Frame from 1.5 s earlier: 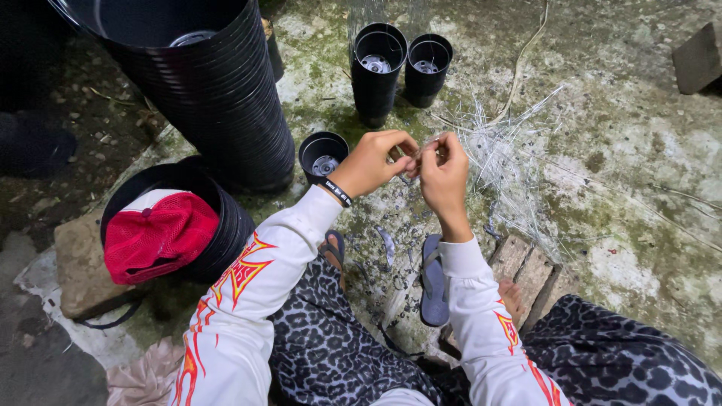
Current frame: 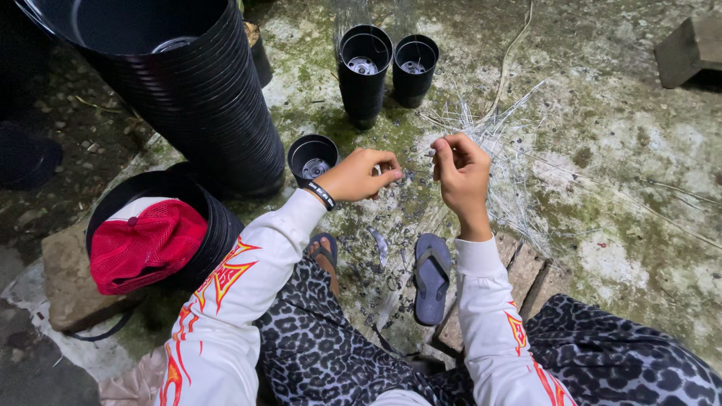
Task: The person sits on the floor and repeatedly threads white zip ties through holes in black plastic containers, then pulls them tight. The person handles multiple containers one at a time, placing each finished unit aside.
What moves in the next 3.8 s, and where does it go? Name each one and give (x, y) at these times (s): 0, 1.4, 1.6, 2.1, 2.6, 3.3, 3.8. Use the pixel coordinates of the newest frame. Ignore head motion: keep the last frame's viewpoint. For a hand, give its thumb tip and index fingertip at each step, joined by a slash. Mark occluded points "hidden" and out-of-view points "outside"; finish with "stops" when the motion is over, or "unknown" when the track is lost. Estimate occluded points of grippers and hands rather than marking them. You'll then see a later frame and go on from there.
thin white wire hanger: (420, 161) (414, 172) (415, 172) (425, 191) (424, 188) (404, 160) (399, 164)
left hand: (401, 176)/(398, 175) (406, 185)/(398, 199) (405, 184)/(403, 200) (409, 211)/(412, 211) (401, 189)/(402, 196) (401, 156)/(402, 145) (394, 154)/(400, 149)
right hand: (438, 141)/(435, 150) (427, 164)/(420, 156) (429, 163)/(422, 158) (437, 174)/(433, 180) (443, 175)/(442, 185) (402, 165)/(404, 166) (395, 171)/(393, 175)

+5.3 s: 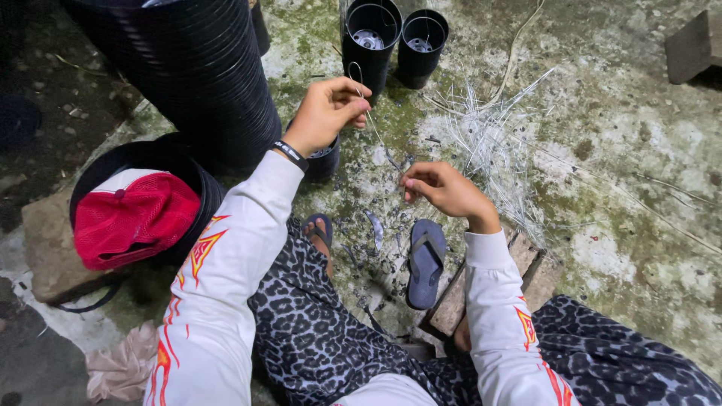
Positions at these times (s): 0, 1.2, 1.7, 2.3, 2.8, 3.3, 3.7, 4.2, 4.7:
small black plastic pot: (322, 155) (322, 155) (322, 155) (322, 155) (322, 155) (322, 155) (322, 155) (322, 155) (312, 139)
thin white wire hanger: (377, 131) (348, 110) (348, 116) (427, 148) (474, 143) (487, 153) (459, 148) (491, 135) (476, 140)
left hand: (363, 99)/(367, 94) (329, 71)/(330, 73) (323, 68)/(325, 68) (418, 159)/(424, 140) (408, 171)/(418, 171) (406, 182)/(403, 190) (390, 164)/(382, 158) (338, 153)/(332, 147) (324, 154)/(324, 160)
right hand: (406, 184)/(403, 189) (419, 205)/(416, 204) (413, 191)/(412, 186) (424, 155)/(424, 146) (541, 128)/(532, 132) (588, 135)/(577, 141) (555, 133)/(545, 142) (501, 131)/(495, 136) (480, 137)/(476, 138)

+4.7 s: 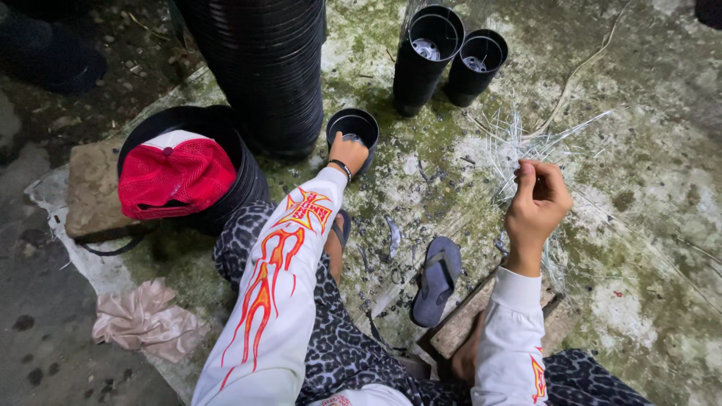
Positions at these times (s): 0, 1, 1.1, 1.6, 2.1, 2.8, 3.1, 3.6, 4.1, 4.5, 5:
small black plastic pot: (352, 132) (491, 154) (517, 169) (574, 185) (553, 123) (464, 104) (438, 100) hidden hidden hidden hidden
thin white wire hanger: (522, 165) (653, 184) (668, 192) (578, 154) (525, 149) (497, 176) (497, 174) (506, 179) (492, 80) (466, 56) (459, 51)
left hand: (360, 149)/(358, 155) (406, 165)/(416, 168) (411, 176)/(422, 180) (426, 194)/(441, 200) (418, 174)/(436, 174) (414, 150)/(431, 152) (409, 147)/(428, 146) (406, 163)/(416, 153) (407, 166)/(412, 161) (407, 177)/(417, 171) (415, 179)/(415, 171)
right hand: (528, 163)/(523, 163) (686, 200)/(673, 193) (697, 208)/(686, 199) (587, 159)/(588, 151) (528, 163)/(538, 133) (481, 191)/(480, 191) (497, 190)/(494, 195) (519, 186)/(515, 181) (531, 177)/(534, 160) (546, 175)/(550, 162) (545, 175)/(549, 162)

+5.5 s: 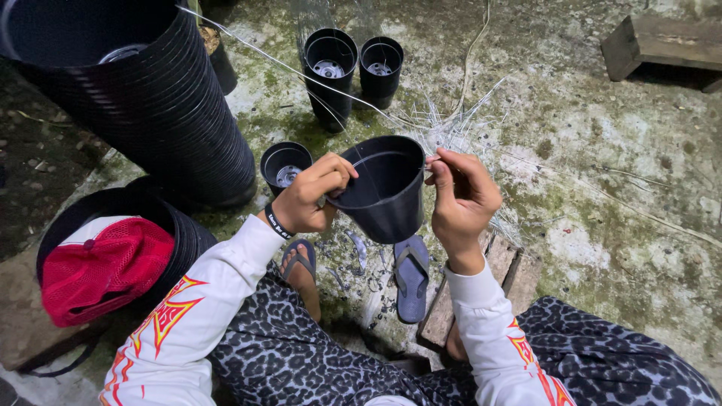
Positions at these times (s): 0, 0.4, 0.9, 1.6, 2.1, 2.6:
small black plastic pot: (381, 188) (378, 176) (375, 174) (380, 178) (388, 181) (387, 183)
thin white wire hanger: (310, 79) (317, 101) (333, 87) (422, 146) (513, 144) (473, 130)
left hand: (326, 200)/(333, 193) (330, 190)/(340, 184) (333, 195)/(345, 182) (350, 205)/(361, 196) (361, 211)/(372, 202) (361, 212)/(373, 204)
right hand: (438, 163)/(440, 151) (430, 155)/(432, 152) (431, 156)/(428, 152) (412, 170)/(421, 156) (414, 166)/(430, 153) (415, 170)/(430, 152)

